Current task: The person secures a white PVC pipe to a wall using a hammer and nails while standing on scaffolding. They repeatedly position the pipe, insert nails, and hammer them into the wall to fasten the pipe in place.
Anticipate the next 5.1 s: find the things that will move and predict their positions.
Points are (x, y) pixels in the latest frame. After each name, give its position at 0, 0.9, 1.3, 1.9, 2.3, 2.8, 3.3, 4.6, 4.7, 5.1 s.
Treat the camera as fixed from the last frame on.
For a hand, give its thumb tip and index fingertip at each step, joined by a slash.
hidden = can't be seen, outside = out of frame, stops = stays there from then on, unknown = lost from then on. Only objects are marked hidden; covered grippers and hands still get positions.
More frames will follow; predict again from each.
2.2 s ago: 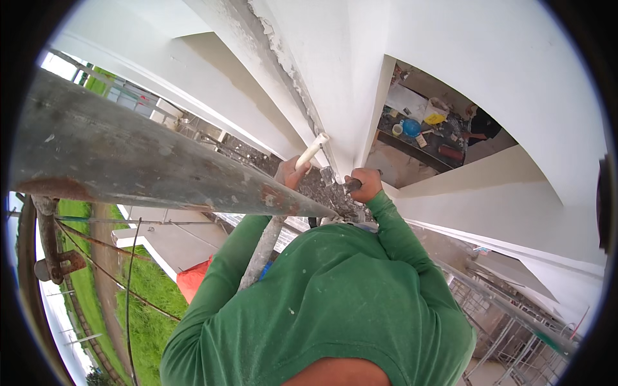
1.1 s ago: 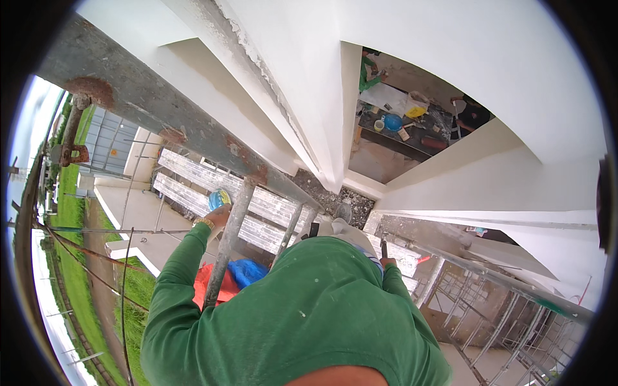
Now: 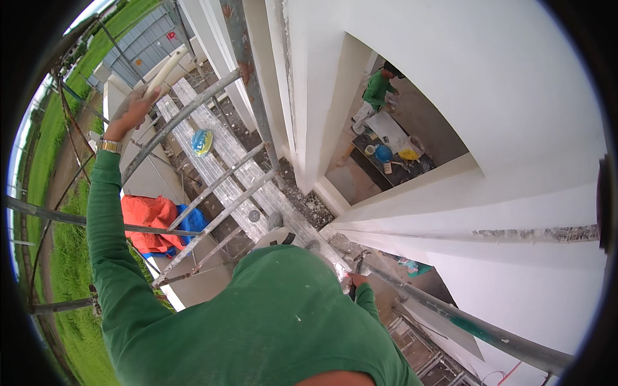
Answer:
claw hammer with black grip: (357, 271) (302, 125) (294, 103) (287, 73) (279, 82) (286, 71) (287, 95) (293, 74) (288, 77) (292, 60)
white PVC pipe with nail: (154, 84) (266, 43) (269, 40) (274, 40) (277, 35) (275, 35) (274, 36) (272, 29) (275, 28) (277, 25)
left hand: (161, 88)/(152, 99) (246, 56)/(246, 52) (262, 42)/(255, 52) (269, 42)/(260, 53) (265, 40)/(265, 51) (267, 39)/(265, 50) (265, 39)/(262, 52) (260, 40)/(261, 43) (263, 36)/(264, 44) (260, 28)/(265, 43)
right hand: (348, 272)/(348, 277) (291, 143)/(295, 155) (281, 113)/(290, 122) (275, 81)/(293, 84) (271, 85)/(290, 84) (278, 79)/(297, 84) (281, 81)/(296, 82) (278, 78)/(295, 83) (275, 78)/(293, 80) (280, 68)/(299, 75)

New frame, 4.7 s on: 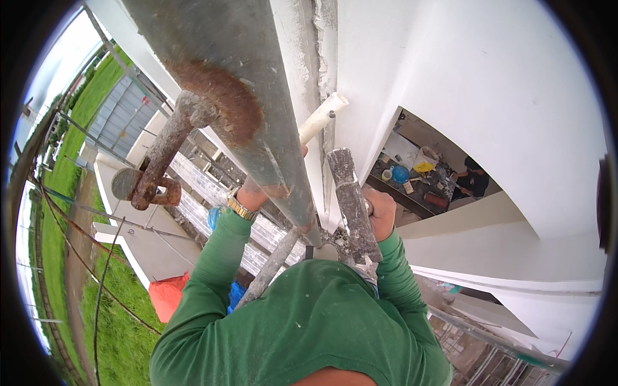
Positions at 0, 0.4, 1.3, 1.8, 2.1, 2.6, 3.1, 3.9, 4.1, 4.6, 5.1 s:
claw hammer with black grip: (355, 206) (348, 170) (378, 215) (362, 188) (351, 219) (343, 172) (343, 173) (367, 189) (349, 161) (357, 207) (368, 203)
left hand: (307, 151)/(299, 149) (296, 138)/(299, 147) (282, 137)/(297, 145) (306, 147)/(296, 156) (309, 146)/(298, 157) (307, 149)/(303, 150) (311, 150)/(306, 151) (307, 151)/(298, 155) stops
right hand: (344, 218)/(358, 202) (340, 192)/(358, 187) (348, 203)/(358, 197) (353, 203)/(364, 199) (339, 210)/(354, 197) (338, 193)/(352, 191) (336, 198)/(350, 193) (347, 191)/(353, 186) (340, 189)/(350, 182) (344, 214)/(357, 199) (343, 200)/(355, 195)

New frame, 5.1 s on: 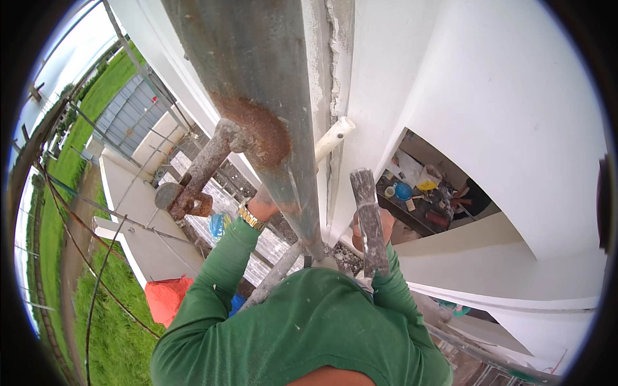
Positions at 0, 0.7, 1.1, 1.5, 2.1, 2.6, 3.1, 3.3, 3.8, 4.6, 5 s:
claw hammer with black grip: (370, 220) (356, 223) (346, 213) (348, 249) (354, 224) (364, 186) (375, 217) (348, 191) (364, 195) (401, 170) (334, 176)
white PVC pipe with nail: (324, 145) (320, 154) (321, 150) (320, 151) (321, 150) (322, 151) (321, 154) (316, 158) (296, 151) (301, 153) (262, 224)
left hand: (311, 168)/(311, 164) (320, 171)/(309, 176) (314, 166)/(312, 164) (314, 172)/(311, 160) (313, 171)/(309, 165) (319, 169)/(308, 173) (322, 170)/(307, 172) (320, 182)/(303, 176) (296, 156)/(296, 176) (304, 148)/(303, 174) (267, 184)/(268, 180)
right hand: (347, 216)/(358, 212) (344, 236)/(361, 216) (339, 227)/(359, 211) (338, 234)/(357, 215) (342, 221)/(358, 213) (350, 208)/(361, 206) (342, 209)/(349, 204) (341, 215)/(351, 209) (351, 218)/(354, 206) (385, 205)/(396, 187) (343, 204)/(350, 173)

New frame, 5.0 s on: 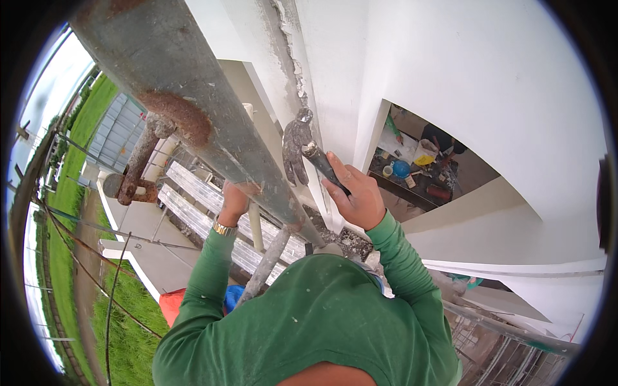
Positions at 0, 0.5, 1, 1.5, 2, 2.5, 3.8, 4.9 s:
claw hammer with black grip: (315, 157) (301, 138) (305, 139) (302, 140) (314, 153) (359, 163) (351, 143) (364, 149)
white PVC pipe with nail: (255, 217) (239, 217) (238, 141) (241, 133) (251, 141) (277, 120) (301, 111) (302, 66)
left hand: (255, 177)/(256, 173) (241, 183)/(243, 176) (241, 168)/(244, 170) (249, 174)/(245, 170) (247, 159)/(252, 164) (275, 129)/(271, 138) (290, 149)/(286, 137) (270, 107)/(275, 110)
right hand: (328, 185)/(330, 152) (324, 166)/(314, 143) (330, 165)/(314, 141) (322, 169)/(310, 143) (322, 176)/(325, 146) (354, 183)/(349, 168) (330, 182)/(339, 162) (321, 157)/(335, 158)

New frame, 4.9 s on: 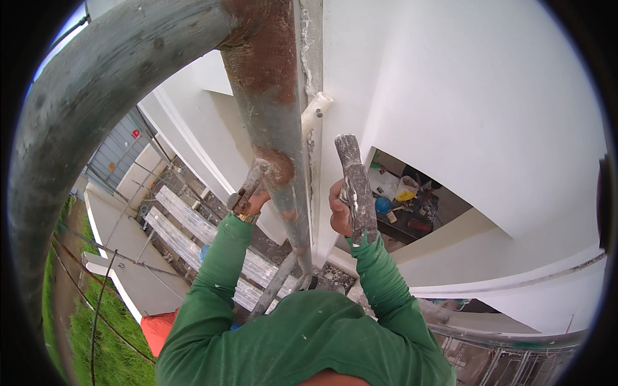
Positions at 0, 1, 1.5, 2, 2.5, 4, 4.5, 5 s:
claw hammer with black grip: (355, 188) (348, 189) (367, 172) (381, 182) (339, 136) (362, 69) (375, 75) (376, 79)
white PVC pipe with nail: (309, 118) (304, 112) (304, 88) (311, 85) (296, 87) (307, 27) (302, 33) (305, 45)
left hand: (282, 151)/(283, 153) (286, 151)/(281, 150) (277, 120)/(282, 131) (273, 115)/(286, 127) (275, 127)/(273, 133) (294, 59)/(294, 66) (287, 69)/(286, 57) (300, 90)/(296, 78)
right hand: (323, 194)/(332, 195) (320, 197)/(328, 191) (338, 191)/(337, 190) (332, 173)/(342, 163) (320, 157)/(322, 148) (343, 88)/(347, 82) (334, 79)/(346, 85) (361, 90)/(349, 104)

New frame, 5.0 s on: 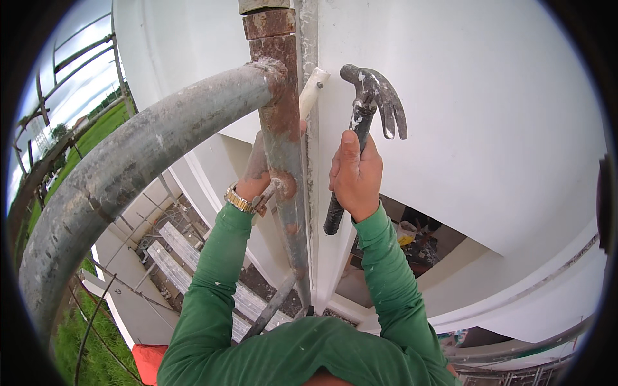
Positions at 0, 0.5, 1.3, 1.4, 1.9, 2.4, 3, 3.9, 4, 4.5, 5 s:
claw hammer with black grip: (359, 125) (341, 125) (366, 148) (351, 146) (339, 123) (356, 80) (326, 84) outside outside outside outside
white PVC pipe with nail: (307, 99) (310, 97) (307, 98) (303, 99) (295, 96) (310, 58) (294, 57) (218, 277) (223, 283) (205, 270) (207, 278)
left hand: (303, 136)/(300, 126) (298, 114)/(301, 123) (301, 112)/(299, 128) (288, 121)/(293, 121) (295, 142)/(290, 115) (305, 82)/(291, 91) (286, 88)/(277, 82) (228, 275)/(224, 269) (229, 287)/(224, 280) (205, 276)/(203, 273) (206, 288)/(202, 286)
right hand: (347, 134)/(340, 146) (322, 144)/(333, 133) (338, 168)/(340, 161) (318, 165)/(331, 150) (325, 127)/(328, 143) (346, 86)/(339, 106) (312, 95)/(323, 95) outside outside outside outside

